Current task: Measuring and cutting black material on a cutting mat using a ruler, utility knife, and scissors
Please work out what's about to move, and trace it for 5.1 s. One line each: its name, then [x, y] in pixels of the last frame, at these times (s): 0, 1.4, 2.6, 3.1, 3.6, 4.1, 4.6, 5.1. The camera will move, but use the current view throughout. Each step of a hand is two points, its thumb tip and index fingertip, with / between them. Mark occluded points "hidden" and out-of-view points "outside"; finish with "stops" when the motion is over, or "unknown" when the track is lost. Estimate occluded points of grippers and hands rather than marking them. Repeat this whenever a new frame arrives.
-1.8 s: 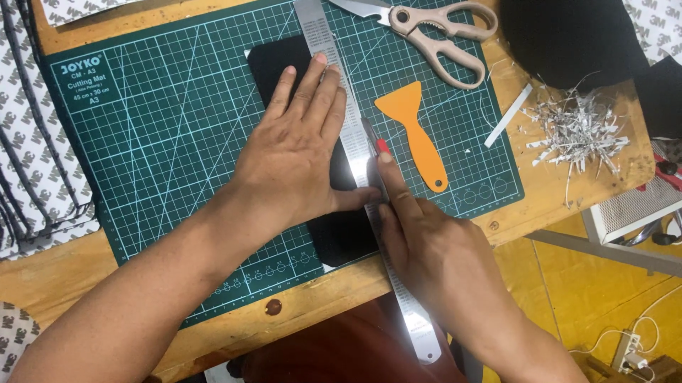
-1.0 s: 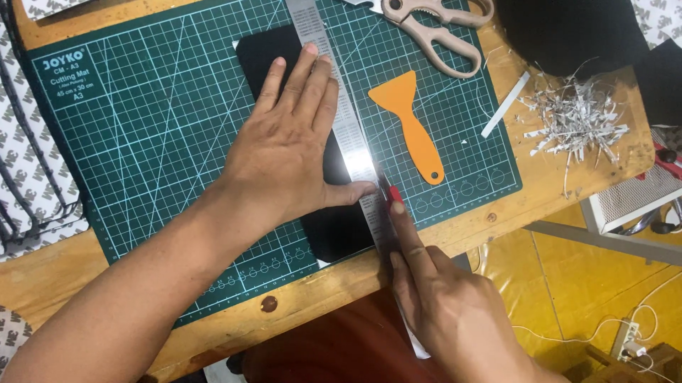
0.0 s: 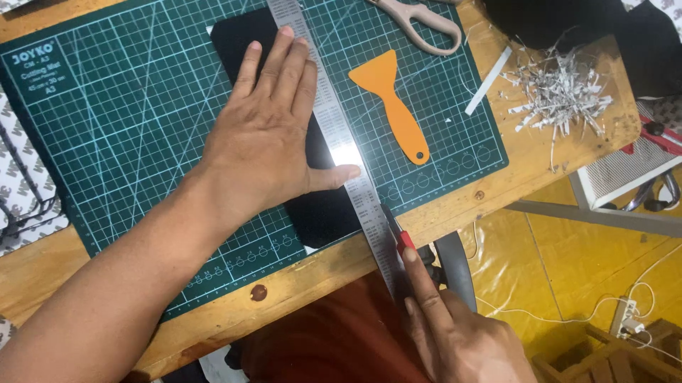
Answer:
steel ruler: [343, 151] [343, 151] [343, 151] [343, 151] [343, 151] [343, 151] [343, 153] [363, 116]
red utility knife: [407, 247] [424, 71] [431, 86] stops
thin white offcut strip: hidden hidden [361, 33] [561, 43] [563, 39] [540, 32] stops
left hand: [360, 176]/[314, 57] [348, 177]/[299, 53] [345, 179]/[295, 57] [347, 176]/[297, 54] [335, 161]/[295, 54] [331, 133]/[289, 47] [288, 102]/outside [233, 66]/outside
right hand: [409, 309]/[411, 257] [411, 124]/[438, 79] [416, 116]/[425, 109] [637, 92]/[621, 83] [615, 98]/[625, 68] [633, 107]/[630, 115] [401, 281]/[408, 236] [447, 224]/[462, 200]

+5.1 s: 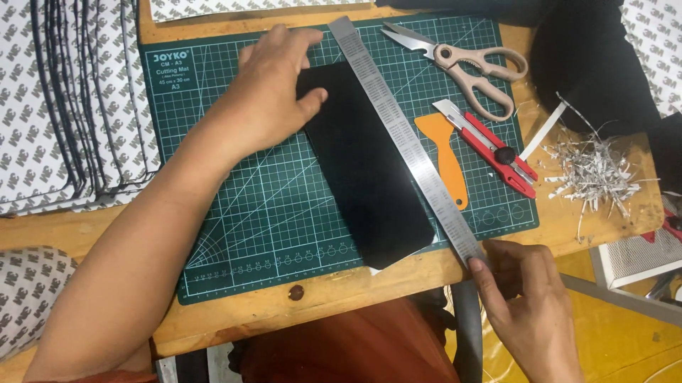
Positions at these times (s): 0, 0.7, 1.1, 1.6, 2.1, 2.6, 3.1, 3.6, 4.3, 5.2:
black rectangular material piece: [362, 165] [327, 151] [319, 155] [300, 175] [297, 184] [298, 185] [295, 192] [306, 180] [358, 162] [338, 187]
steel ruler: [416, 157] [427, 152] [431, 153] [443, 148] [441, 146] [448, 142] [438, 131] stops
left hand: [323, 97]/[321, 35] [258, 71]/[240, 74] [344, 186]/[361, 156] [377, 219]/[381, 156] [374, 223]/[378, 142] [373, 207]/[378, 155] [381, 199]/[383, 174] [372, 170]/[366, 148] [273, 65]/[248, 114] [296, 103]/[262, 141]
right hand: [477, 268]/[494, 249] [476, 260]/[502, 229] [487, 255]/[503, 229] [496, 253]/[518, 224] [493, 248]/[518, 229] [495, 232]/[527, 203] [414, 208]/[419, 183] [418, 176]/[426, 171] [472, 154]/[480, 146] [462, 162]/[464, 157]

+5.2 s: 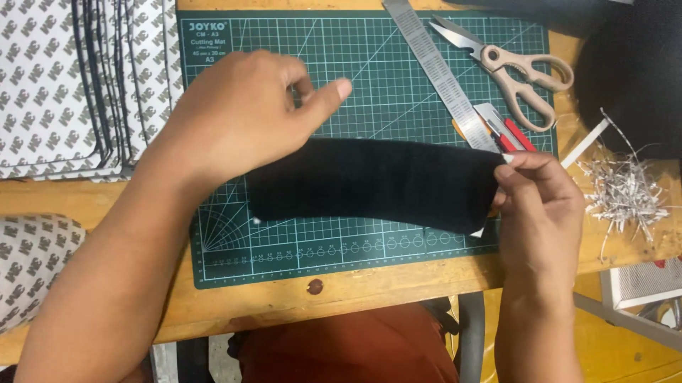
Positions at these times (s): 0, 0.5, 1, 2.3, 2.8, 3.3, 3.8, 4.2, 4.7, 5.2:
black rectangular material piece: [373, 183] [370, 184] [371, 185] [328, 173] [328, 172] [330, 175] [324, 172] [327, 176] [330, 181] [334, 179]
beige-handled scissors: [506, 65] [506, 65] [506, 65] [506, 63] [508, 61] [522, 57] [597, 115] [511, 196] [492, 209] [481, 202]
left hand: [346, 90]/[301, 127] [418, 164]/[401, 129] [477, 151]/[474, 155] [434, 142]/[435, 140] [438, 140]/[437, 147] [434, 141]/[442, 144] [424, 141]/[432, 139] [433, 150]/[440, 148] [437, 160]/[444, 157] [440, 159]/[445, 157]
right hand: [502, 170]/[505, 164] [498, 174]/[501, 169] [492, 164]/[503, 147] [534, 117]/[532, 66] [512, 109]/[523, 61] [537, 86]/[541, 45] [591, 210]/[562, 153] [515, 244]/[481, 222] [513, 274]/[461, 228] [502, 262]/[455, 220]

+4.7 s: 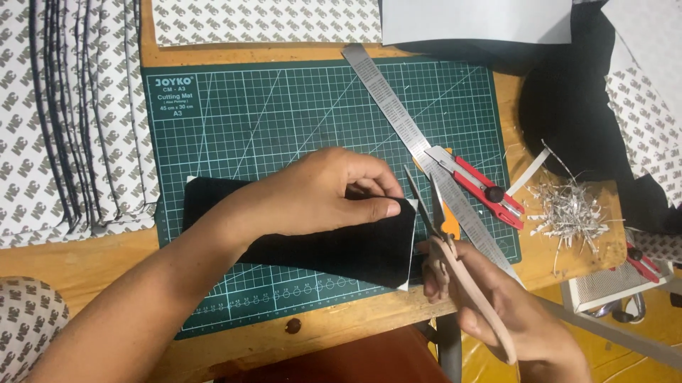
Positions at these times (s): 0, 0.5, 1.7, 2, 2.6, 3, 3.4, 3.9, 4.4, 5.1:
beige-handled scissors: [448, 250] [439, 243] [435, 239] [433, 238] [434, 239] [435, 240] [435, 239] [439, 242] [453, 234] [444, 248]
left hand: [394, 212]/[402, 205] [397, 212]/[403, 206] [396, 209]/[400, 206] [395, 208]/[397, 205] [390, 211]/[383, 214] [390, 210]/[384, 213] [389, 211]/[383, 215] [390, 214]/[383, 221] [390, 219]/[375, 229] [393, 225]/[380, 235]
right hand: [466, 316]/[424, 265] [456, 305]/[418, 258] [438, 292]/[420, 249] [436, 287]/[419, 245] [438, 287]/[421, 243] [440, 287]/[424, 243] [440, 286]/[426, 241] [445, 288]/[434, 243] [459, 285]/[443, 254] [455, 300]/[430, 261]

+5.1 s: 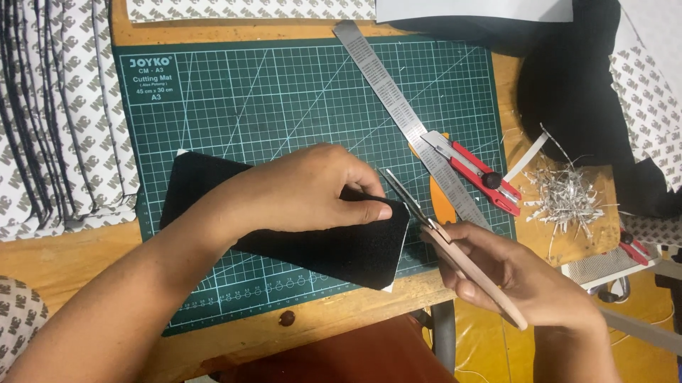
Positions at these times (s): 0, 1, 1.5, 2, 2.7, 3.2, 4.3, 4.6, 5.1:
black rectangular material piece: [285, 223] [292, 195] [292, 189] [292, 189] [293, 188] [287, 198] [332, 236] [318, 239] [323, 245]
beige-handled scissors: [442, 237] [459, 198] [442, 187] [425, 187] [471, 188] [460, 177] [471, 110] [449, 115] [462, 146]
left hand: [389, 214]/[375, 225] [373, 160]/[383, 147] [400, 187]/[391, 158] [387, 164]/[383, 173] [386, 149]/[376, 133] [395, 179]/[360, 153] [406, 157]/[371, 52] [385, 174]/[389, 151] [359, 175]/[374, 164]
right hand: [452, 290]/[426, 251] [441, 248]/[471, 180] [425, 222]/[465, 167] [428, 221]/[454, 167] [446, 228]/[472, 182] [435, 218]/[455, 173] [422, 173]/[447, 134] [404, 175]/[428, 134] [432, 213]/[430, 168]

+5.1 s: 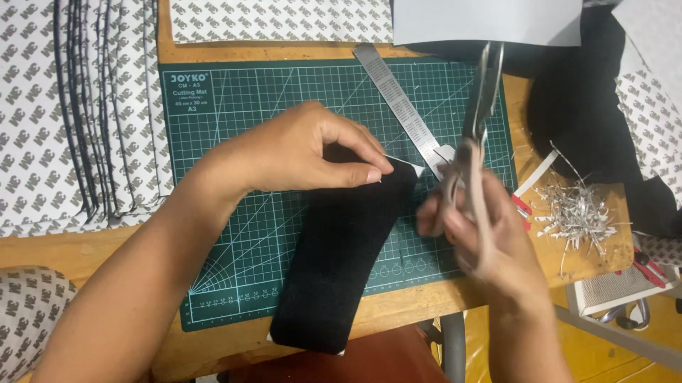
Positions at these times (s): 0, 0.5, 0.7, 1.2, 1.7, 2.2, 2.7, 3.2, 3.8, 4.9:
beige-handled scissors: [472, 157] [449, 214] [439, 214] [438, 206] [436, 205] [436, 205] [438, 209] [439, 214] [455, 202] [433, 188]
left hand: [374, 182]/[388, 172] [376, 180]/[391, 171] [379, 183]/[393, 171] [380, 180]/[394, 171] [380, 180]/[394, 172] [379, 181]/[393, 172] [379, 183]/[392, 175] [378, 187]/[392, 180] [377, 183]/[389, 180] [396, 179]/[398, 165]
right hand: [443, 219]/[441, 178] [454, 283]/[442, 256] [447, 280]/[432, 250] [444, 273]/[424, 231] [441, 272]/[429, 238] [444, 267]/[430, 236] [439, 266]/[430, 231] [440, 267]/[432, 227] [448, 247]/[446, 210] [426, 219]/[459, 170]

